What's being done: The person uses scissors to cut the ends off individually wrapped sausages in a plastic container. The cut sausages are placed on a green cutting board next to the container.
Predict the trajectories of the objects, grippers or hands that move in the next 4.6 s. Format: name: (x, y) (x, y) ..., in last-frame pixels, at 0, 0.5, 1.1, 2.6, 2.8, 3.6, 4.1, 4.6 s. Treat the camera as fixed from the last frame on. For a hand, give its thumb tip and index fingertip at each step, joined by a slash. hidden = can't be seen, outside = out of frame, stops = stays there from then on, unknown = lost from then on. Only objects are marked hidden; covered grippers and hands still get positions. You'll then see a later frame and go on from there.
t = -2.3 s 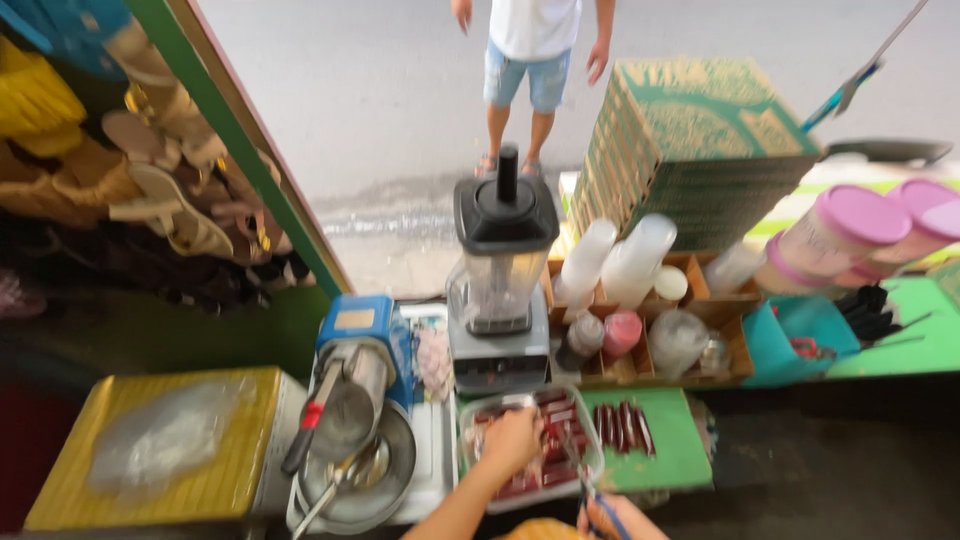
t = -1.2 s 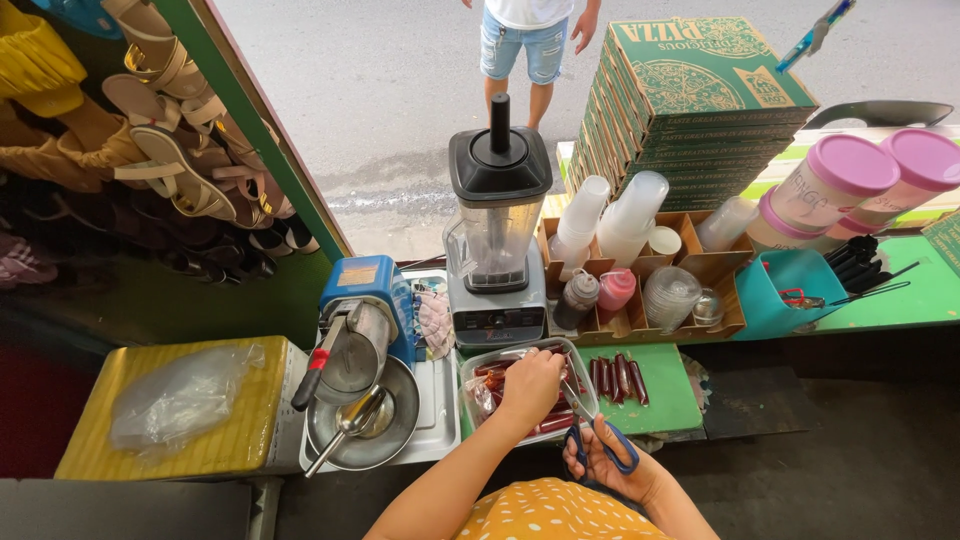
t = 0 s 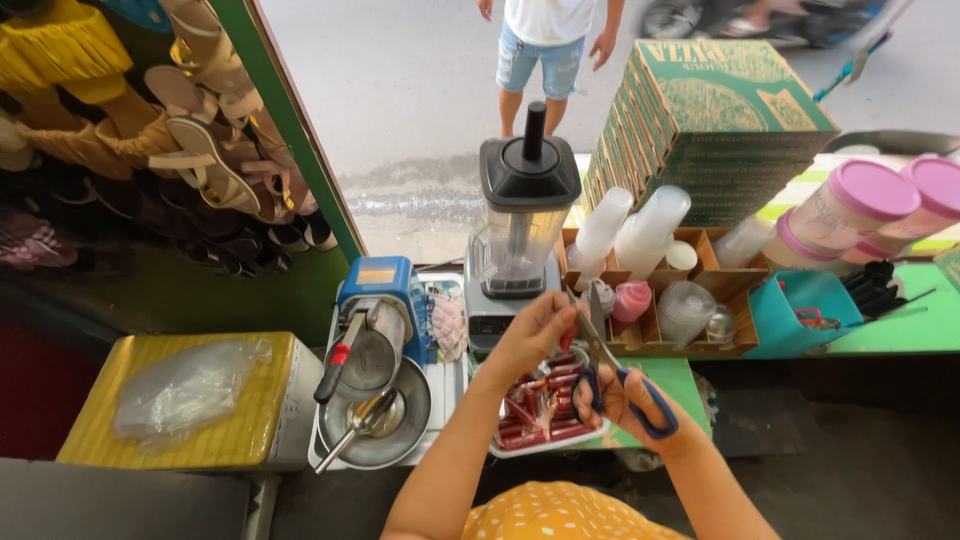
blue-handled scissors: (603, 360) (593, 322) (606, 331) (686, 402) (691, 402) (698, 423) (658, 430) (658, 429)
wrapped red sausage: (569, 330) (569, 309) (571, 327) (660, 406) (668, 406) stops
left hand: (573, 311)/(565, 328) (565, 284)/(567, 303) (570, 303)/(580, 319) (483, 369)/(489, 397) (489, 390)/(501, 405) (560, 425)/(551, 406) (556, 451)/(542, 444) (535, 420)/(531, 413)
right hand: (635, 373)/(590, 389) (626, 336)/(573, 363) (610, 348)/(593, 378) (663, 417)/(671, 412) (669, 416)/(677, 410) (670, 436)/(678, 430) (632, 440)/(644, 438) (634, 440)/(646, 438)

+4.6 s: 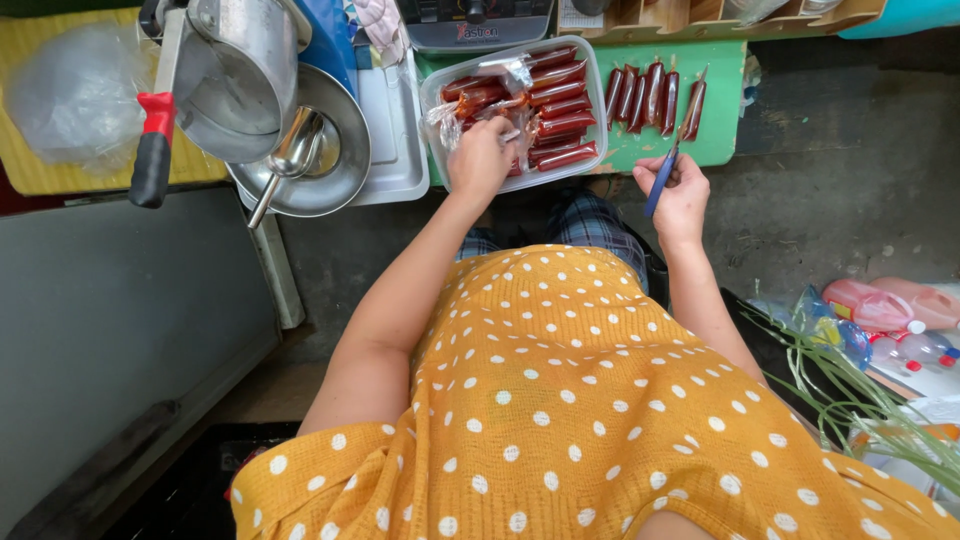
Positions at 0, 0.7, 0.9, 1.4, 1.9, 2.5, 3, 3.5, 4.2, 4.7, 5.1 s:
blue-handled scissors: (670, 156) (674, 163) (647, 168) (553, 170) (544, 159) (639, 156) (739, 171) (762, 182) (699, 152) (631, 179) (567, 165)
wrapped red sausage: hidden hidden hidden hidden hidden hidden (647, 126) (692, 132) (694, 107) stops
left hand: (514, 142)/(509, 131) (527, 120)/(520, 107) (533, 112)/(527, 107) (512, 103)/(514, 104) (515, 112)/(509, 113) (529, 109)/(527, 104) (629, 100)/(634, 104) (692, 118)/(688, 118) (542, 106)/(529, 94) (539, 94)/(542, 92) (532, 107)/(535, 99)
right hand: (636, 168)/(652, 166) (629, 180)/(646, 176) (615, 186)/(621, 191) (546, 175)/(543, 214) (530, 163)/(543, 196) (624, 155)/(616, 187) (725, 167)/(701, 197) (746, 175)/(724, 205) (678, 152)/(668, 181) (617, 188)/(611, 214) (559, 174)/(564, 207)

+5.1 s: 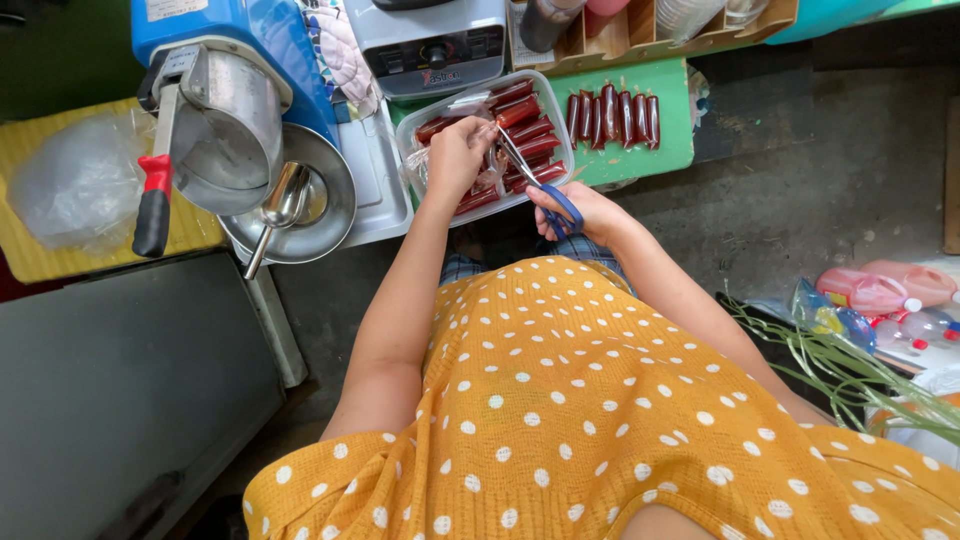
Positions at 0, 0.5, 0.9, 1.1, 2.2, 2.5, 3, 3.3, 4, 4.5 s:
blue-handled scissors: (533, 180) (525, 172) (537, 168) (601, 162) (708, 171) (699, 149) (615, 175) (574, 202) (562, 201) (573, 191)
left hand: (494, 134)/(496, 127) (489, 138)/(484, 136) (478, 132)/(470, 133) (496, 129)/(496, 119) (635, 185)/(627, 189) (510, 165)/(524, 170) (507, 155)/(500, 154) (512, 147)/(505, 150) (514, 148)/(508, 145) (520, 126)/(515, 125)
right hand: (526, 188)/(536, 219) (513, 176)/(528, 207) (527, 179)/(544, 205) (584, 163)/(585, 196) (695, 169)/(680, 199) (683, 147)/(669, 177) (603, 180)/(596, 208) (565, 212)/(564, 238) (552, 206)/(556, 234) (562, 198)/(562, 227)

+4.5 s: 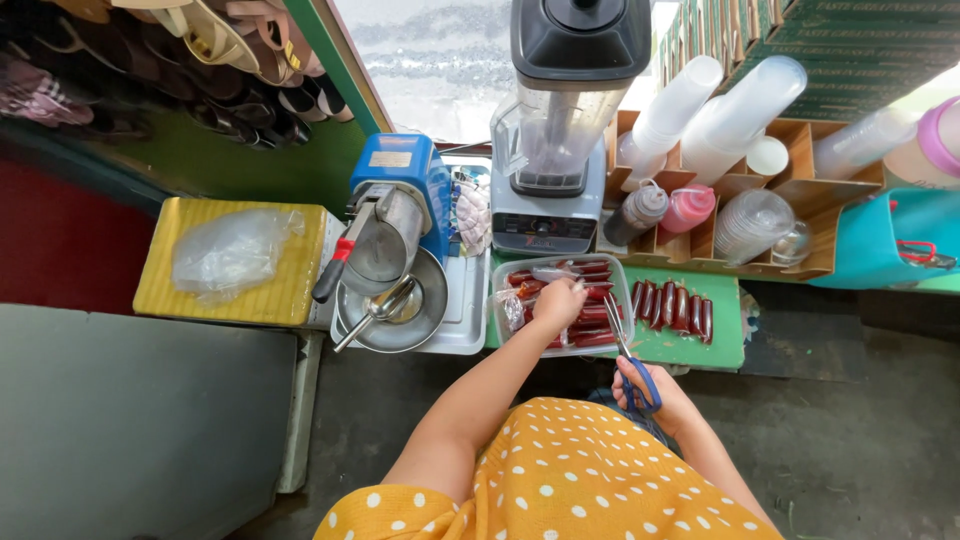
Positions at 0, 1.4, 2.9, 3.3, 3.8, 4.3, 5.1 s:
blue-handled scissors: (626, 353) (593, 346) (748, 365) (763, 363) (732, 350) (619, 376) (589, 358)
wrapped red sausage: hidden hidden (619, 294) (656, 297) stops
left hand: (587, 292)/(582, 290) (572, 307)/(567, 306) (604, 293)/(604, 287) (655, 283)/(653, 287) (551, 261)/(558, 268) (563, 327)/(559, 321) (554, 325)/(556, 322)
right hand: (615, 356)/(610, 383) (588, 348)/(586, 379) (737, 362)/(719, 387) (756, 363)/(738, 386) (722, 350)/(709, 374) (614, 380)/(613, 410) (581, 361)/(591, 391)

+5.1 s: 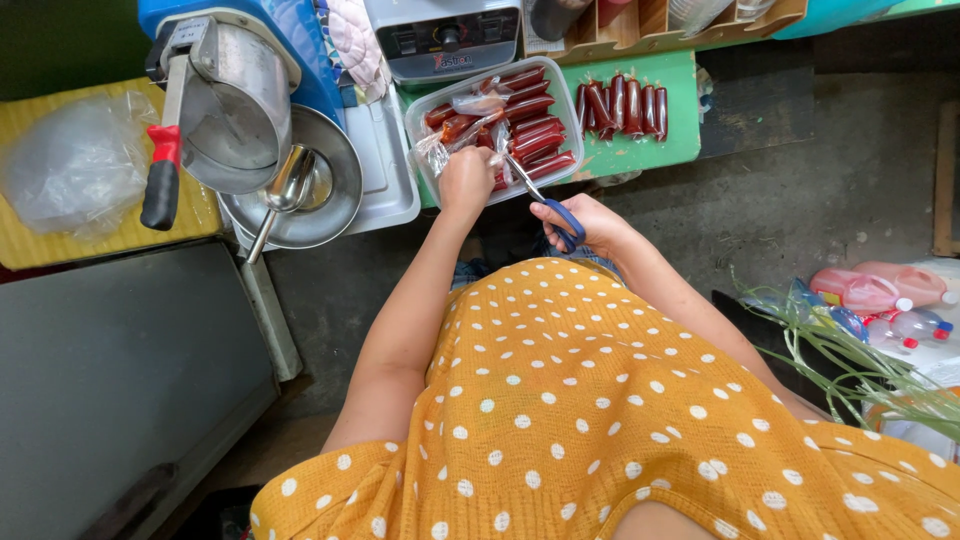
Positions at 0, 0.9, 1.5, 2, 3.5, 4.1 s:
blue-handled scissors: (538, 197) (697, 183) (714, 174) (636, 157) (626, 174) (567, 193)
wrapped red sausage: hidden (600, 121) (608, 84) stops
left hand: (495, 165)/(496, 161) (576, 114)/(577, 106) outside/(606, 17) (516, 156)/(507, 140) (501, 120)/(494, 115) (492, 136)/(493, 131)
right hand: (530, 203)/(547, 231) (690, 180)/(670, 212) (703, 174)/(688, 204) (626, 158)/(617, 190) (614, 178)/(608, 208) (565, 198)/(563, 233)

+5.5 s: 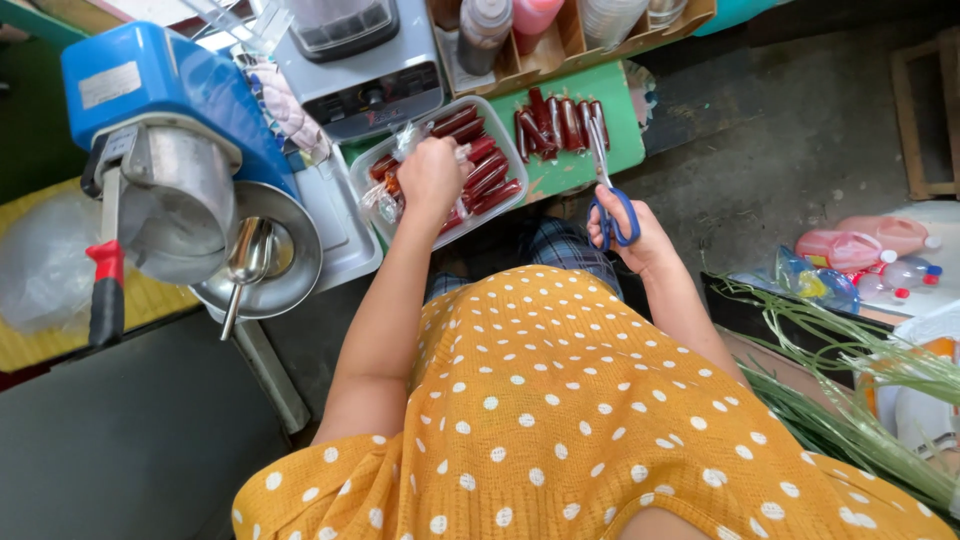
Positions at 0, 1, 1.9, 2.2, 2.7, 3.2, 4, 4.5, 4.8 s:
blue-handled scissors: (605, 180) (620, 184) (593, 168) (600, 178) (577, 177) (570, 180) (550, 182) (528, 196) (476, 226)
left hand: (471, 167)/(459, 156) (453, 53)/(477, 64) (458, 154)/(449, 154) (455, 157)/(456, 171) (460, 200)/(438, 182) (434, 154)/(409, 130) (421, 188)/(415, 184) (392, 178)/(387, 173) (380, 197)/(365, 182)
right hand: (595, 184)/(589, 217) (602, 172)/(607, 198) (577, 171)/(576, 197) (584, 180)/(583, 207) (563, 180)/(564, 206) (555, 188)/(560, 212) (535, 189)/(541, 212) (517, 205)/(519, 230) (476, 233)/(483, 266)

